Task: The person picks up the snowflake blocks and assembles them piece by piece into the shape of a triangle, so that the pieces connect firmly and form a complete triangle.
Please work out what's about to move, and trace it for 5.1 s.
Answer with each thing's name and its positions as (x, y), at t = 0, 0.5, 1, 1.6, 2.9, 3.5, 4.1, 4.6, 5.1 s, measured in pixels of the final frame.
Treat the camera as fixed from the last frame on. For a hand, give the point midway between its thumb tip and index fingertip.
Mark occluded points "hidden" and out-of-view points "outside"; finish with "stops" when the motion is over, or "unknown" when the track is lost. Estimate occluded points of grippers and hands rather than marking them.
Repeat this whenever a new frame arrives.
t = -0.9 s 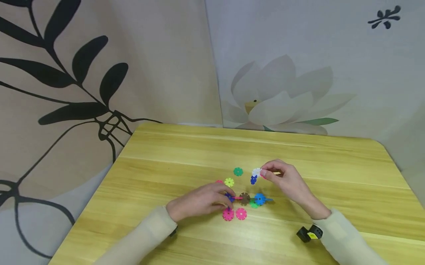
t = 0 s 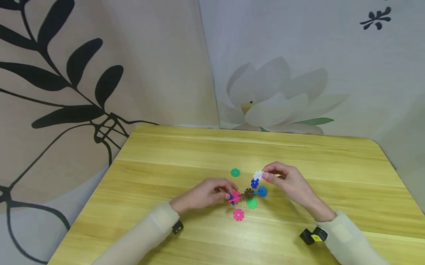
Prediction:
white, blue and pink snowflake block cluster: (258, 177) (249, 173) (239, 173) (238, 173) (242, 171) (244, 170) (243, 170) (238, 170) (234, 169)
left hand: (228, 197) (227, 187) (226, 185) (226, 185) (235, 184) (234, 182) (234, 180) (232, 178) (233, 172)
right hand: (258, 174) (250, 170) (239, 169) (237, 169) (241, 169) (239, 170) (236, 170) (233, 169) (233, 164)

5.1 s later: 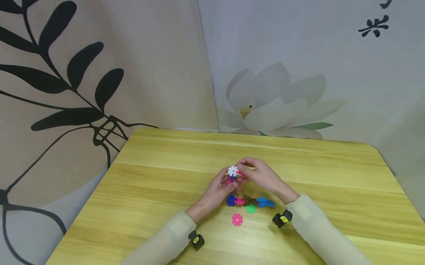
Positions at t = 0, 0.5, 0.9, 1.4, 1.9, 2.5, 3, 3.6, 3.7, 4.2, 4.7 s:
multicolored snowflake block chain: (247, 201) (244, 201) (234, 199) (233, 199) (237, 200) (241, 200) (244, 201) (246, 203) stops
white, blue and pink snowflake block cluster: (233, 173) (229, 170) (220, 169) (219, 170) (223, 170) (230, 171) (231, 172) stops
dark green snowflake block: (234, 176) (234, 176) (234, 176) (233, 177) (244, 174) (248, 176) stops
left hand: (233, 176) (228, 171) (219, 169) (218, 169) (224, 170) (229, 171) (231, 172) (233, 171) stops
right hand: (233, 167) (236, 169) (237, 168) (228, 176) (239, 174) (245, 175) stops

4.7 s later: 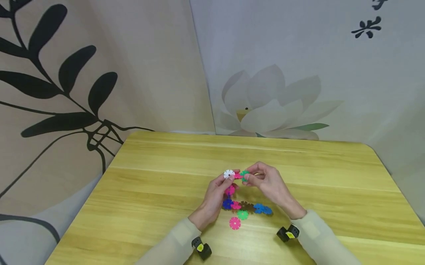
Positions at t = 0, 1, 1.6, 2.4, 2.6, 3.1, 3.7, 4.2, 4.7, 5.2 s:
pink snowflake block: (234, 223) (234, 223) (235, 224) (238, 228) (239, 227) (248, 218) (259, 181) (255, 174) (252, 178) (250, 178)
right hand: (241, 176) (237, 202) (228, 228) (232, 229) (233, 229) (241, 218) (256, 179) (252, 172) (250, 175) (249, 175)

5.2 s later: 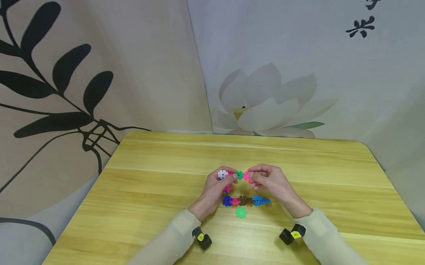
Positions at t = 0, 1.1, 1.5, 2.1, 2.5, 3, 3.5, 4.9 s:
light green snowflake block: (241, 212) (241, 212) (241, 212) (241, 212) (240, 213) (246, 227) (246, 227) (259, 182)
right hand: (246, 174) (244, 172) (251, 175) (243, 204) (239, 217) (243, 226) (241, 228) (256, 182)

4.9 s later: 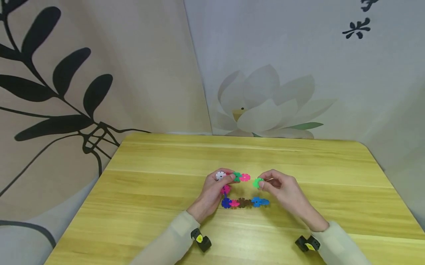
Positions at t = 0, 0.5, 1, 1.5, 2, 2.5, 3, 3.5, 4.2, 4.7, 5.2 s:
multicolored snowflake block chain: (242, 202) (242, 202) (242, 202) (242, 204) (243, 204) (242, 204) (240, 205) (237, 208) (222, 206) stops
white, blue and pink snowflake block cluster: (221, 176) (221, 176) (221, 176) (221, 177) (222, 177) (222, 177) (223, 180) (218, 184) (204, 182) stops
dark green snowflake block: (237, 177) (237, 176) (237, 177) (236, 175) (236, 175) (237, 175) (236, 177) (232, 180) (217, 179) stops
pink snowflake block: (246, 177) (246, 177) (245, 177) (245, 178) (245, 178) (245, 178) (244, 178) (240, 182) (224, 180) (219, 177) (222, 177)
light green snowflake block: (258, 183) (256, 177) (255, 177) (254, 178) (253, 178) (252, 177) (253, 177) (249, 181) (232, 179) stops
yellow snowflake block: hidden hidden hidden hidden hidden hidden hidden hidden (219, 191) (219, 191) (235, 188)
left hand: (231, 175) (230, 174) (231, 175) (234, 177) (233, 177) (234, 177) (228, 173) (223, 176) (208, 173) stops
right hand: (255, 183) (255, 176) (253, 177) (251, 178) (251, 177) (250, 178) (254, 172) (251, 169) (228, 176) (222, 193) (233, 190)

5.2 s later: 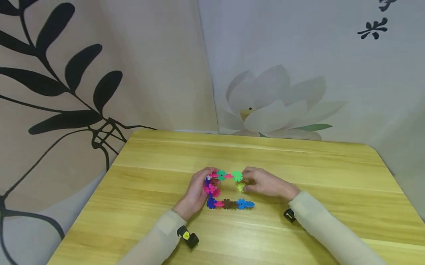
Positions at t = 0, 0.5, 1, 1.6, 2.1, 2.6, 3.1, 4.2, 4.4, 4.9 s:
multicolored snowflake block chain: (226, 203) (229, 203) (233, 204) (237, 204) (238, 205) (239, 205) (243, 204) stops
white, blue and pink snowflake block cluster: (209, 178) (209, 174) (214, 175) (217, 176) (219, 177) (220, 178) (222, 178) stops
dark green snowflake block: (222, 175) (225, 176) (230, 176) (233, 177) (235, 178) (236, 178) (238, 178) stops
pink snowflake block: (229, 176) (232, 177) (237, 177) (241, 178) (243, 180) (244, 181) (245, 180) (248, 178) stops
light green snowflake block: (238, 177) (241, 177) (246, 177) (250, 179) (252, 180) (252, 181) (254, 180) (256, 177) stops
yellow snowflake block: (241, 188) (248, 187) (258, 181) (262, 180) (261, 181) (260, 181) (261, 180) (263, 177) stops
left hand: (212, 171) (217, 172) (223, 173) (227, 177) (229, 177) (231, 179) (233, 179) (232, 173) (228, 170) (227, 170)
right hand: (239, 190) (244, 187) (254, 180) (260, 179) (257, 177) (256, 177) (257, 176) (259, 172) (260, 170) (265, 167)

